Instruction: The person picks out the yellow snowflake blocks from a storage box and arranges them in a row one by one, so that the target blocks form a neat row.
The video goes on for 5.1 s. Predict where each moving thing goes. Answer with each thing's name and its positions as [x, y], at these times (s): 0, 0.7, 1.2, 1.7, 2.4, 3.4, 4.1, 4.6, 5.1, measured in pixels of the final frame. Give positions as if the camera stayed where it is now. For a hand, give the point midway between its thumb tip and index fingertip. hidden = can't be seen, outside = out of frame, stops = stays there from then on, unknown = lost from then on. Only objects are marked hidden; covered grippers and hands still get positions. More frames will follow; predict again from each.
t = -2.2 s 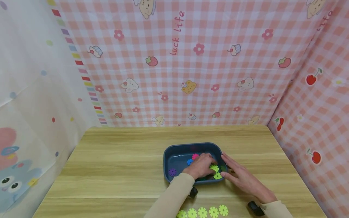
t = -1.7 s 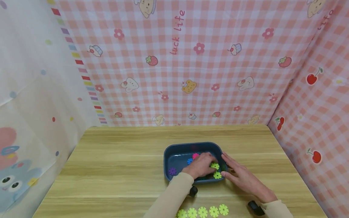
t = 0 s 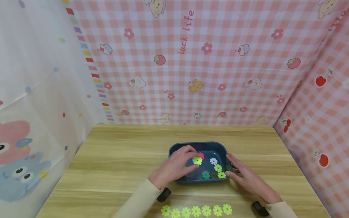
yellow snowflake block: [197, 160] [189, 165] [180, 173] [171, 180] [158, 194] [156, 208] stops
left hand: [198, 159] [190, 163] [181, 170] [171, 177] [160, 191] [159, 204] [171, 162] [175, 160] [175, 159]
right hand: [223, 160] [223, 160] [223, 160] [223, 160] [223, 160] [222, 160] [222, 160] [223, 159] [212, 160]

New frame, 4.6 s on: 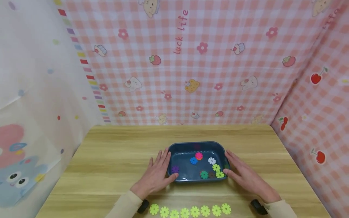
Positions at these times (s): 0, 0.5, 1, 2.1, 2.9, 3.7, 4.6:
yellow snowflake block: [216, 168] [216, 168] hidden [200, 165] [201, 165] [204, 163] [218, 173]
right hand: [221, 159] [210, 160] [203, 163] [197, 162] [198, 163] [203, 158] [216, 167]

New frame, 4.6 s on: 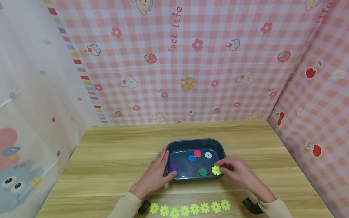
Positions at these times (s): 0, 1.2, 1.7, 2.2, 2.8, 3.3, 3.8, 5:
yellow snowflake block: [216, 170] [232, 190] [235, 201] stops
right hand: [214, 164] [229, 182] [232, 193] [232, 195] [227, 171] [220, 158] stops

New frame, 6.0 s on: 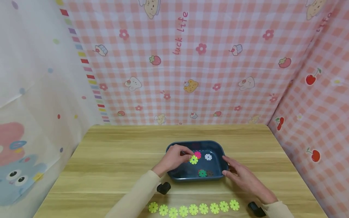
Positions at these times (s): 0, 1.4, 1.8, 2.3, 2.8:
yellow snowflake block: [194, 160] [167, 174] [158, 181] [150, 190] [145, 199]
left hand: [191, 154] [166, 168] [157, 174] [150, 183] [145, 191]

